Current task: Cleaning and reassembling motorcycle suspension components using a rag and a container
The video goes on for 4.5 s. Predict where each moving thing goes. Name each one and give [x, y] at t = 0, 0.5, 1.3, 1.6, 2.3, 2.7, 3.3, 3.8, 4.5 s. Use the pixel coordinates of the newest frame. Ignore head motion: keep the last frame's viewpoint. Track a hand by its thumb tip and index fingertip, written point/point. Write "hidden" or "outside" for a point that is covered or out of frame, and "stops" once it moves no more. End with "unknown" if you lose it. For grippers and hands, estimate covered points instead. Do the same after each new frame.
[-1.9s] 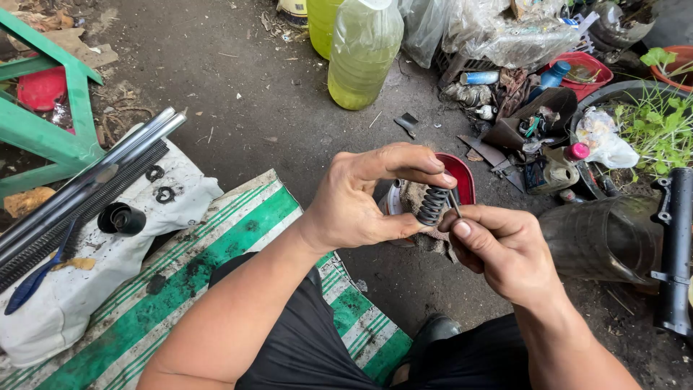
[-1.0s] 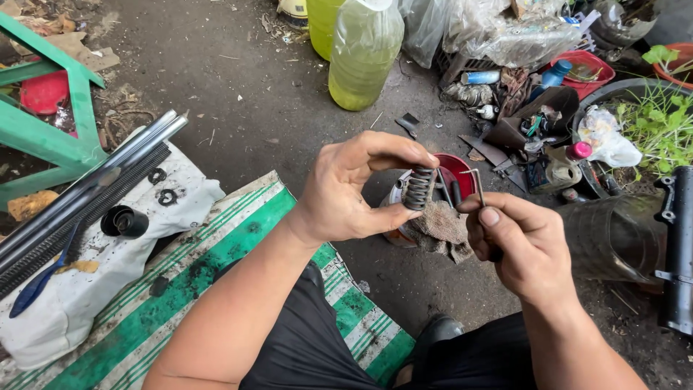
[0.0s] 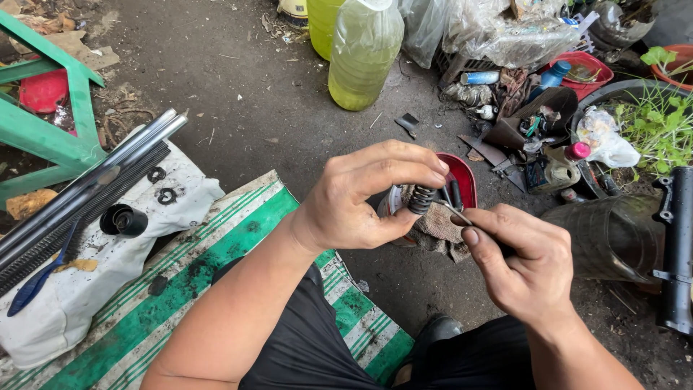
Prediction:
short black coil spring: [421, 198] [420, 205] [416, 201] [417, 202] [422, 194] [422, 199] [409, 199] [407, 209] [417, 192]
metal hook pick with orange handle: [466, 220] [453, 226] [460, 218] [450, 220] [466, 214] [456, 219] [438, 218] [433, 220] [456, 211]
left hand: [418, 201]/[438, 182] [418, 200]/[447, 191] [415, 188]/[446, 183] [417, 191]/[445, 184] [427, 201]/[432, 172] [425, 206]/[444, 173] [402, 210]/[436, 175] [402, 216]/[431, 188] [411, 208]/[437, 175]
right hand: [466, 229]/[458, 220] [454, 237]/[450, 222] [462, 227]/[455, 220] [452, 233]/[447, 223] [466, 228]/[453, 222] [457, 230]/[449, 220] [446, 229]/[443, 212] [444, 231]/[438, 213] [460, 223]/[455, 215]

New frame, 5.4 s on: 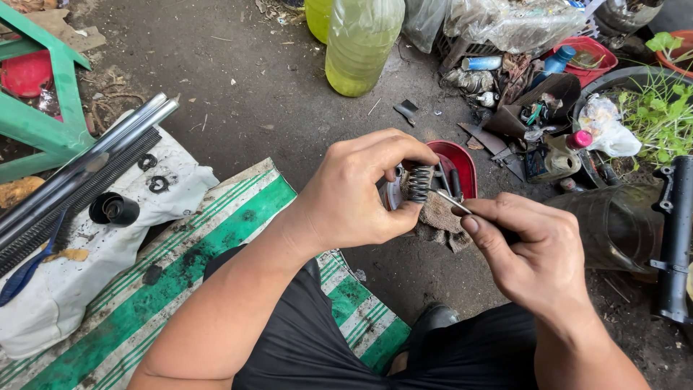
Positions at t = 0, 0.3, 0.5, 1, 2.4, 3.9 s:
short black coil spring: [419, 183] [421, 189] [422, 190] [426, 195] [419, 192] [427, 197]
left hand: [408, 201]/[434, 165] [417, 206]/[432, 170] [415, 205]/[433, 169] [420, 209]/[443, 177] [412, 204]/[433, 172] [420, 209]/[441, 179]

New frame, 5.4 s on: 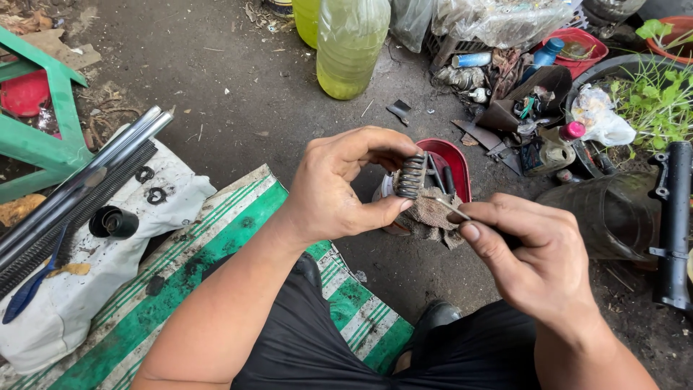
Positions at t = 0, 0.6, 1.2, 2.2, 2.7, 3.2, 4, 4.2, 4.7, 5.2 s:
short black coil spring: [410, 177] [404, 182] [410, 187] [418, 176] [400, 159] [411, 169] [405, 178] [404, 167] [393, 152] [394, 158]
metal hook pick with orange handle: [458, 212] [450, 211] [447, 221] [447, 210] [445, 209] [441, 204] [436, 205] [436, 195] [443, 185] [428, 193]
left hand: [407, 197]/[414, 151] [410, 195]/[405, 158] [411, 201]/[412, 164] [411, 204]/[419, 156] [391, 180]/[396, 138] [405, 195]/[407, 146] [410, 193]/[407, 159] [412, 187]/[415, 141] [394, 173]/[393, 132] [392, 183]/[392, 137]
right hand: [462, 227]/[455, 214] [457, 223]/[450, 214] [453, 233]/[445, 223] [453, 224]/[444, 210] [454, 224]/[447, 208] [447, 217]/[439, 199] [450, 218]/[441, 199] [448, 208]/[442, 194] [449, 205]/[434, 189] [436, 208]/[428, 193]

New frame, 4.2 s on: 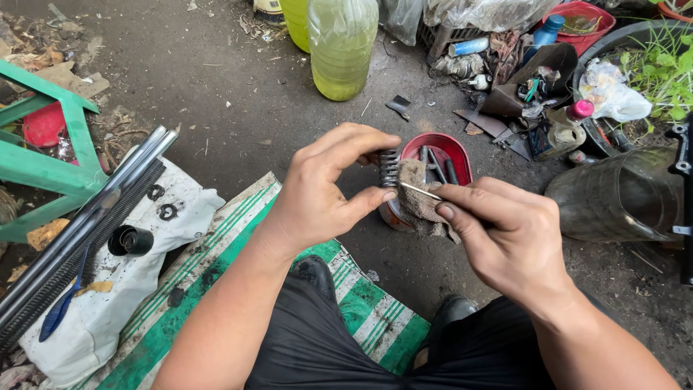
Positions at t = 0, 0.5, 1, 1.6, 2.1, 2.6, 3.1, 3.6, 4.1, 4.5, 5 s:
short black coil spring: [389, 169] [380, 154] [379, 160] [379, 161] [385, 174] [390, 177] [401, 185] [399, 191] [382, 173] stops
metal hook pick with orange handle: [427, 193] [433, 182] [419, 191] [428, 192] [424, 193] [433, 185] [436, 190] [426, 196] [416, 197] [412, 197] [414, 188]
left hand: [399, 188]/[397, 142] [382, 175]/[378, 134] [378, 186]/[376, 139] [381, 194]/[370, 145] [393, 201]/[372, 160] [399, 195]/[397, 167] [394, 183]/[405, 179] [396, 183]/[410, 195] [400, 187]/[379, 174] [398, 182]/[380, 168] [401, 179]/[389, 170]
right hand: [439, 205]/[433, 192] [440, 202]/[425, 187] [428, 206]/[420, 192] [433, 213]/[424, 193] [431, 212]/[421, 193] [444, 202]/[434, 188] [455, 206]/[448, 193] [448, 211]/[435, 190] [422, 218]/[407, 214] [417, 217]/[401, 214] [413, 200]/[405, 189]

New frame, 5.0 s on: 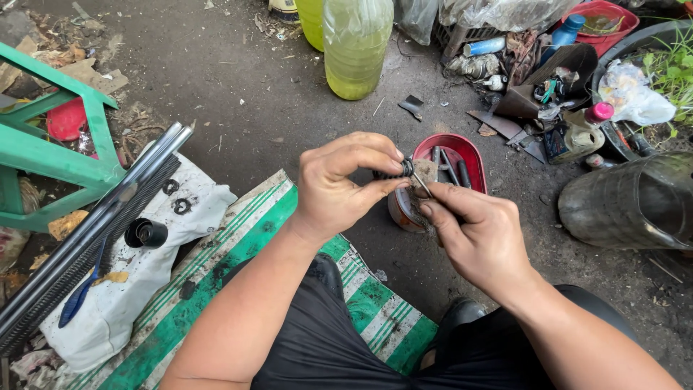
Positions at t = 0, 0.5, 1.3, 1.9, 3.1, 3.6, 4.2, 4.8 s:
short black coil spring: [394, 169] [393, 167] [393, 162] [398, 169] [411, 148] [456, 145] [547, 138] [508, 141]
metal hook pick with orange handle: [426, 188] [429, 192] [454, 171] [439, 182] [463, 154] [506, 135] [616, 120] [653, 114]
dirty brown rag: [426, 186] [426, 186] [426, 186] [426, 186] [457, 205] [484, 198] [579, 183] [548, 173]
left hand: [413, 178]/[401, 169] [410, 175]/[395, 157] [402, 174]/[406, 146] [397, 170]/[403, 144] [406, 160]/[404, 133] [459, 182]/[434, 126] [455, 206]/[456, 141] [432, 186]/[431, 194]
right hand: [424, 200]/[416, 189] [430, 204]/[418, 194] [461, 191]/[457, 178] [445, 199]/[439, 189] [454, 180]/[452, 171] [466, 159]/[467, 142] [564, 147]/[569, 107] [598, 103]/[612, 103]

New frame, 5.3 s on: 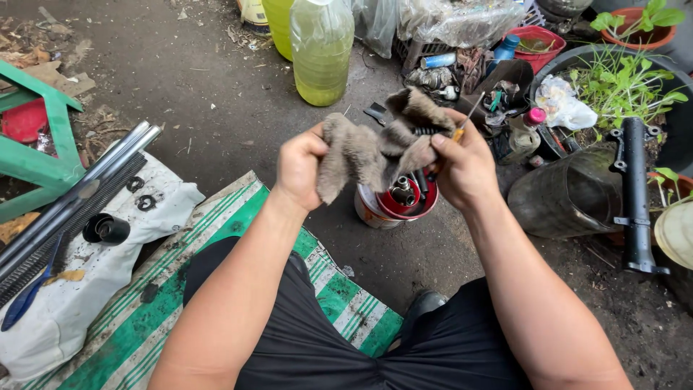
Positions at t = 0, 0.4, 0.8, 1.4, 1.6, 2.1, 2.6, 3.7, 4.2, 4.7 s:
metal hook pick with orange handle: [469, 117] [440, 134] [420, 136] [409, 175] [396, 180] [413, 168] hidden hidden hidden [457, 126]
dirty brown rag: [380, 146] [398, 148] [401, 172] [376, 173] [369, 169] [371, 164] [377, 185] [373, 175] [365, 178] [379, 155]
left hand: [332, 147]/[347, 130] [386, 161]/[374, 121] [387, 173]/[387, 159] [366, 161]/[377, 155] [358, 160]/[367, 154] [350, 161]/[356, 156] [373, 168]/[380, 162] [357, 165]/[370, 154] [368, 166]/[381, 159] [363, 154]/[354, 134]
right hand: [432, 136]/[440, 113] [402, 152]/[413, 131] [396, 164]/[398, 143] [391, 179]/[399, 169] [374, 183]/[387, 168] [393, 183]/[379, 160] [399, 181]/[393, 173] [389, 181]/[388, 168] [392, 181]/[384, 160] [422, 152]/[426, 133]

